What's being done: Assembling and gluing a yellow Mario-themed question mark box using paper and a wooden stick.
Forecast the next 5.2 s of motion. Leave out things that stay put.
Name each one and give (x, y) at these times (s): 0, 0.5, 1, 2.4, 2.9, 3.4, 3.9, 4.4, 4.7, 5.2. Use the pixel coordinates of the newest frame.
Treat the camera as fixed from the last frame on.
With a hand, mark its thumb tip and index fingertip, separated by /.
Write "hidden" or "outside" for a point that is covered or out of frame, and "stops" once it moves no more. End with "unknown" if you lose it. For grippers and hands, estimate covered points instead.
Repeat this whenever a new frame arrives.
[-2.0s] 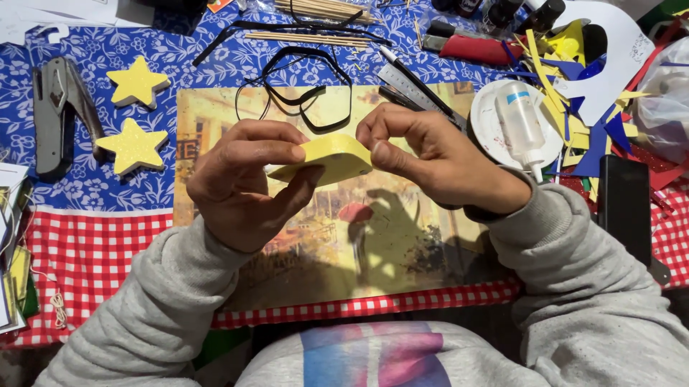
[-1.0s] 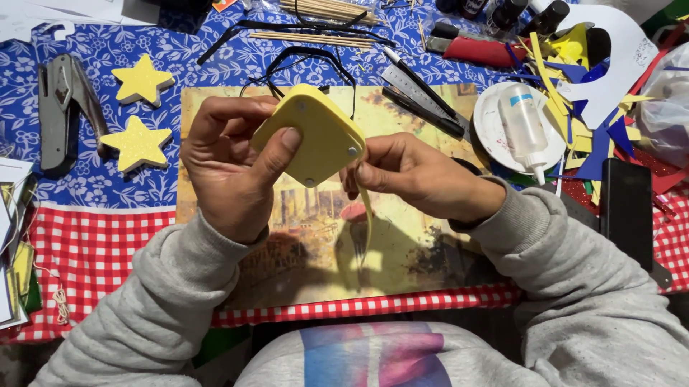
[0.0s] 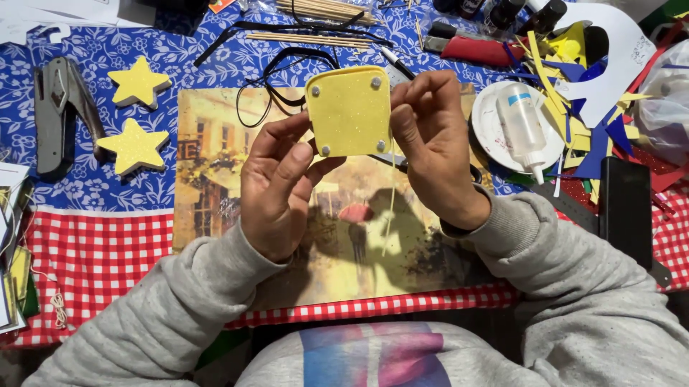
yellow question mark box: (348, 112) (353, 114) (361, 151) (325, 142) (332, 143) (335, 143) (342, 144) (339, 142) (335, 145) (332, 163)
yellow foam strip: (393, 172) (420, 170) (437, 183) (431, 150) (369, 181) (362, 183) (359, 176) hidden hidden hidden
left hand: (302, 147)/(304, 120) (304, 147)/(306, 133) (341, 196)/(296, 87) (298, 175)/(319, 98) (319, 176)/(322, 103) (333, 180)/(317, 104) (344, 187)/(316, 104) (346, 188)/(314, 105) (346, 187)/(310, 106) (336, 208)/(297, 113)
right hand: (397, 111)/(403, 101) (416, 110)/(396, 89) (409, 105)/(377, 111) (389, 150)/(396, 120) (377, 164)/(378, 146) (369, 187)/(374, 157) (374, 182)/(381, 163) (372, 176)/(380, 163) (365, 181)/(377, 156) (370, 225)/(363, 89)

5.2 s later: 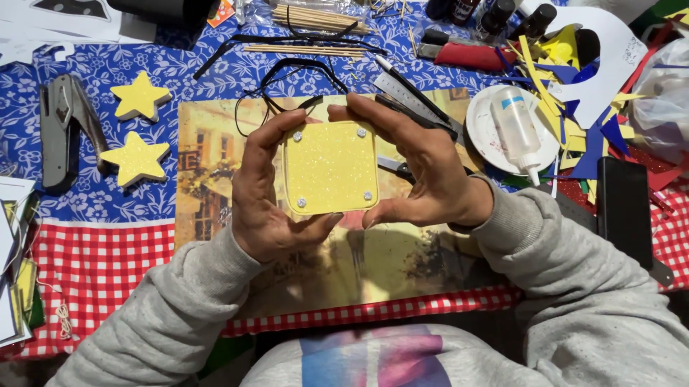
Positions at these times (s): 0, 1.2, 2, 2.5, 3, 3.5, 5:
yellow question mark box: (331, 168) (335, 181) (319, 162) (322, 169) (321, 164) (333, 166) (368, 177)
left hand: (335, 212)/(295, 120) (364, 219)/(295, 138) (329, 200)/(284, 126) (330, 206)/(290, 125) (331, 206)/(286, 127) (311, 160)/(346, 139) (310, 167)/(320, 122)
right hand: (368, 229)/(359, 96) (388, 241)/(366, 108) (357, 218)/(367, 126) (362, 209)/(360, 189) (358, 206)/(367, 115) (354, 202)/(342, 141) (381, 161)/(354, 130)

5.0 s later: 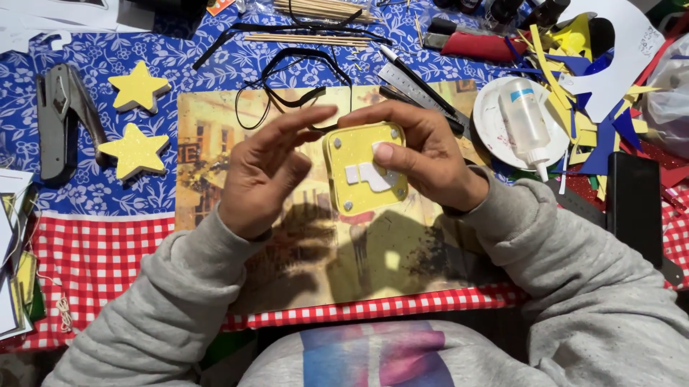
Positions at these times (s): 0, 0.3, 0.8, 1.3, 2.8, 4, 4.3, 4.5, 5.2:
yellow question mark box: (366, 169) (371, 179) (376, 183) (368, 198) (343, 157) (337, 145) (340, 154) (343, 154) (338, 165)
left hand: (307, 159)/(316, 114) (327, 174)/(337, 142) (336, 187)/(342, 142) (347, 238)/(347, 149) (342, 203)/(293, 113) (345, 185)/(276, 112) (353, 199)/(279, 123) (351, 198)/(273, 117) (359, 225)/(261, 97)
right hand: (379, 152)/(351, 122) (409, 140)/(352, 123) (429, 115)/(336, 116) (444, 104)/(357, 112) (380, 181)/(359, 117) (388, 200)/(392, 71) (367, 221)/(388, 83) (360, 201)/(381, 79) (373, 204)/(355, 88)

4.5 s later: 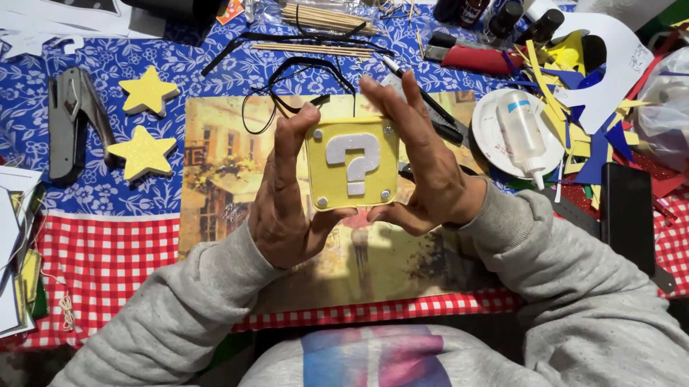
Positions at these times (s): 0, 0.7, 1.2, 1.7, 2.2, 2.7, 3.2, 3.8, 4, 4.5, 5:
yellow question mark box: (352, 163) (347, 175) (343, 171) (346, 172) (350, 162) (349, 163) (346, 162) (338, 164) (323, 167) (329, 182) (330, 181)
left hand: (358, 207)/(284, 126) (366, 234)/(273, 106) (358, 228)/(288, 105) (357, 225)/(284, 101) (346, 207)/(294, 90) (347, 204)/(298, 96) (348, 202)/(294, 97) (346, 208)/(284, 106) (348, 217)/(277, 117) (357, 226)/(295, 121) (354, 224)/(301, 119)
right hand: (367, 211)/(393, 90) (381, 214)/(367, 99) (369, 211)/(366, 107) (371, 211)/(367, 109) (374, 196)/(360, 121) (369, 197)/(363, 124) (365, 195)/(361, 127) (380, 199)/(364, 101) (389, 219)/(360, 106) (375, 269)/(364, 129) (356, 278)/(357, 136)

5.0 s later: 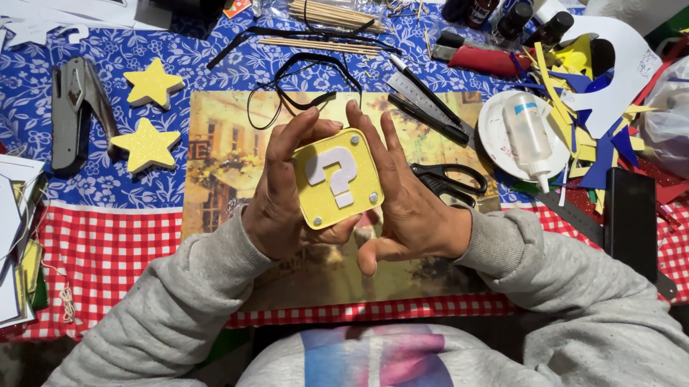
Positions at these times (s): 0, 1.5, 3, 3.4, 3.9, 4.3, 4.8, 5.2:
yellow question mark box: (336, 178) (334, 173) (350, 176) (346, 177) (344, 177) (345, 174) (347, 174) (365, 164)
left hand: (359, 222)/(309, 115) (353, 217)/(308, 102) (317, 162)/(327, 150) (308, 156)/(324, 149) (305, 154)/(318, 149) (299, 151)/(322, 146) (304, 143)/(321, 138) (303, 155)/(318, 111)
right hand: (360, 276)/(365, 133) (364, 209)/(395, 91) (356, 210)/(392, 166) (358, 208)/(386, 167) (355, 208)/(380, 161) (357, 207)/(383, 151) (361, 207)/(379, 143) (383, 212)/(417, 94)

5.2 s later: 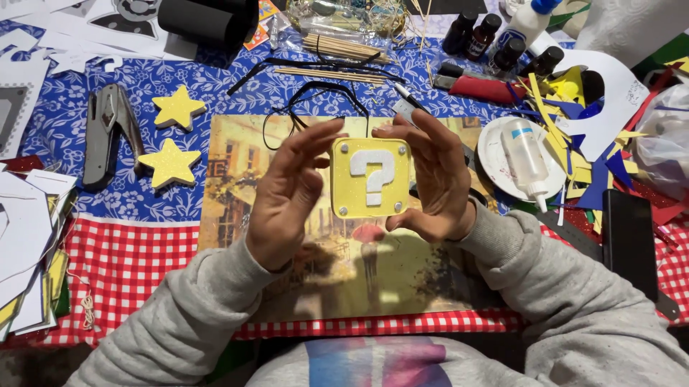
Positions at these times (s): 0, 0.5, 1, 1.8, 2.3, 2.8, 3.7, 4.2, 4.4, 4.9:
yellow question mark box: (370, 177) (368, 173) (358, 175) (348, 184) (347, 187) (356, 188) (354, 197) (346, 190) (348, 194) (352, 188)
left hand: (311, 169)/(326, 126) (346, 228)/(316, 144) (354, 218)/(324, 159) (362, 231)/(304, 146) (372, 228)/(302, 147) (370, 226)/(338, 148) (358, 240)/(334, 150) (367, 234)/(322, 152) (370, 235)/(321, 169) (346, 219)/(336, 144)
right hand: (387, 224)/(420, 111) (397, 219)/(402, 109) (377, 227)/(393, 120) (372, 237)/(381, 130) (391, 237)/(399, 129) (384, 225)/(402, 161) (390, 219)/(391, 213) (410, 223)/(390, 133) (400, 214)/(377, 123) (424, 206)/(399, 124)

